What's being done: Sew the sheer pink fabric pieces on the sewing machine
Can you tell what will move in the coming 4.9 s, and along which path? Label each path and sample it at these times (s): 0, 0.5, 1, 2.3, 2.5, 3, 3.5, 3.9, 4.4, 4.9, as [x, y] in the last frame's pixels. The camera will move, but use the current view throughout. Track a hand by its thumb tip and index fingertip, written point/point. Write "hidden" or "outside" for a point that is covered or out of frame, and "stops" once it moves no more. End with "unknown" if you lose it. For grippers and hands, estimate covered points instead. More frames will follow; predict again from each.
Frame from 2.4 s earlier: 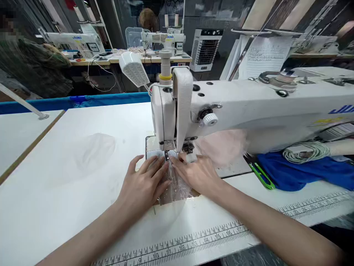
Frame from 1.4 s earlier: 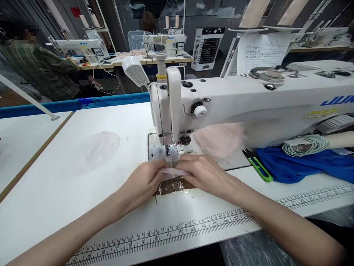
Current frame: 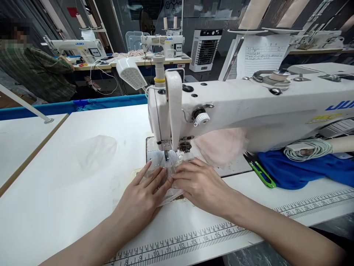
sheer pink fabric piece: [169, 178] [166, 167] [166, 170] [166, 166] [166, 165] [166, 163] [165, 162] [164, 160] [160, 172] [171, 182]
left hand: [163, 192]/[174, 179] [161, 174]/[170, 163] [164, 181]/[172, 172] [160, 179]/[169, 170] [160, 179]/[170, 170] [160, 174]/[169, 165] [160, 171]/[168, 164] [167, 181]/[161, 158] [154, 172]/[164, 166] [164, 179]/[173, 168]
right hand: [179, 181]/[174, 187] [179, 166]/[173, 170] [177, 172]/[174, 177] [177, 169]/[171, 169] [177, 169]/[171, 169] [177, 165]/[171, 166] [177, 163]/[172, 164] [180, 163]/[172, 162] [175, 176]/[165, 176] [179, 167]/[172, 161]

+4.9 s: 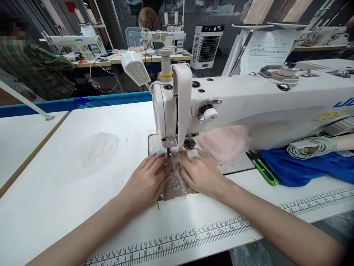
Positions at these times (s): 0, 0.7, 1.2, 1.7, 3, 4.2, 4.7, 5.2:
sheer pink fabric piece: [174, 179] [176, 181] [176, 178] [172, 174] [173, 173] [171, 165] [169, 160] [168, 161]
left hand: [167, 176]/[176, 165] [171, 178]/[175, 165] [170, 179]/[174, 163] [166, 180]/[171, 177] [166, 180]/[174, 168] [163, 181]/[173, 172] [164, 172]/[171, 161] [167, 181]/[169, 167]
right hand: [182, 164]/[175, 158] [176, 165]/[175, 159] [177, 167]/[174, 161] [177, 191]/[174, 172] [181, 173]/[178, 177] [180, 172]/[175, 169] [184, 166]/[174, 162] [186, 168]/[174, 169]

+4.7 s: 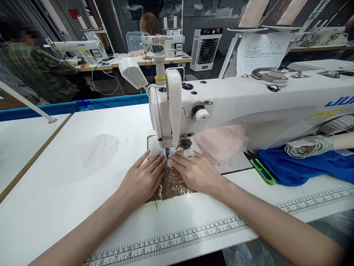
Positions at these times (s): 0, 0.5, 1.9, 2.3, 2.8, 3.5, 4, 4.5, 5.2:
sheer pink fabric piece: [167, 160] [167, 161] [157, 177] [152, 202] [154, 200] [160, 194] [161, 191] [161, 188] [161, 188]
left hand: [163, 171]/[169, 161] [165, 181]/[168, 167] [170, 198]/[180, 197] [158, 175]/[154, 181] [167, 185]/[163, 177] [163, 183]/[160, 185] [164, 173]/[150, 185] [164, 178]/[166, 175] [159, 175]/[170, 171]
right hand: [182, 166]/[172, 162] [184, 168]/[172, 169] [185, 162]/[172, 157] [168, 174]/[169, 172] [165, 185]/[170, 185] [165, 186]/[167, 175] [168, 177]/[168, 170] [169, 173]/[168, 173] [170, 179]/[167, 176]

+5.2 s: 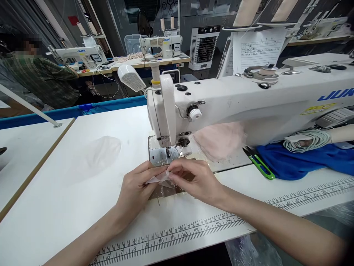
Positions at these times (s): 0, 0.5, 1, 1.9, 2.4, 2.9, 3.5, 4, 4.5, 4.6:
sheer pink fabric piece: [162, 185] [161, 185] [160, 186] [165, 192] [169, 181] [172, 181] [172, 181] [172, 181] [169, 177] [168, 175]
left hand: [160, 173]/[170, 168] [161, 175]/[167, 174] [162, 176]/[164, 179] [164, 177]/[163, 159] [168, 180]/[173, 168] [168, 173]/[172, 161] [169, 171]/[173, 160] [168, 170]/[172, 159] [170, 207]/[165, 192] [162, 209]/[164, 202]
right hand: [170, 176]/[167, 173] [171, 178]/[168, 175] [171, 178]/[167, 178] [175, 167]/[174, 172] [175, 161]/[171, 161] [176, 164]/[173, 159] [177, 162]/[173, 158] [176, 162]/[173, 156] [185, 175]/[172, 172] [184, 173]/[176, 178]

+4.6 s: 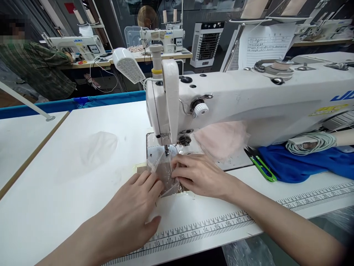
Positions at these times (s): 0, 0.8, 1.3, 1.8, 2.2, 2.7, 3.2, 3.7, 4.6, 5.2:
sheer pink fabric piece: [166, 174] [165, 161] [168, 162] [166, 161] [163, 161] [168, 168] [169, 167] [166, 160] stops
left hand: [159, 210]/[161, 203] [167, 162]/[167, 164] [157, 166]/[164, 169] [164, 167]/[167, 156] [165, 163]/[165, 164] [168, 177]/[170, 173] [166, 179]/[174, 170] [163, 167]/[171, 158] [161, 174]/[171, 164] [161, 167]/[170, 158]
right hand: [183, 173]/[175, 177] [180, 156]/[178, 160] [181, 163]/[172, 165] [179, 158]/[174, 160] [177, 155]/[175, 157] [181, 167]/[179, 174] [182, 168]/[179, 176] [177, 159]/[177, 166] [173, 166]/[170, 162] [173, 164]/[171, 158]

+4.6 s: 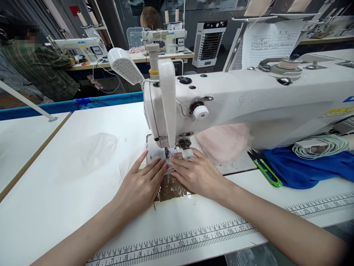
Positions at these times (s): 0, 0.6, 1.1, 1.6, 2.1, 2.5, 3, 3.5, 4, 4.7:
sheer pink fabric piece: [166, 163] [165, 161] [165, 160] [164, 159] [157, 166] [168, 173] [174, 168] [170, 170] [170, 168] [170, 165]
left hand: [160, 177]/[170, 167] [160, 170]/[169, 161] [160, 169]/[168, 160] [163, 170]/[164, 155] [152, 165]/[161, 157] [149, 164]/[165, 161] [157, 175]/[172, 166] [166, 178]/[171, 166] [166, 178]/[173, 165] [166, 177]/[172, 162]
right hand: [173, 169]/[170, 164] [172, 167]/[171, 161] [171, 166]/[172, 159] [173, 165]/[173, 160] [171, 177]/[162, 173] [170, 173]/[174, 173] [184, 157]/[177, 156] [173, 162]/[174, 157] [173, 160]/[174, 156] [175, 174]/[172, 164]

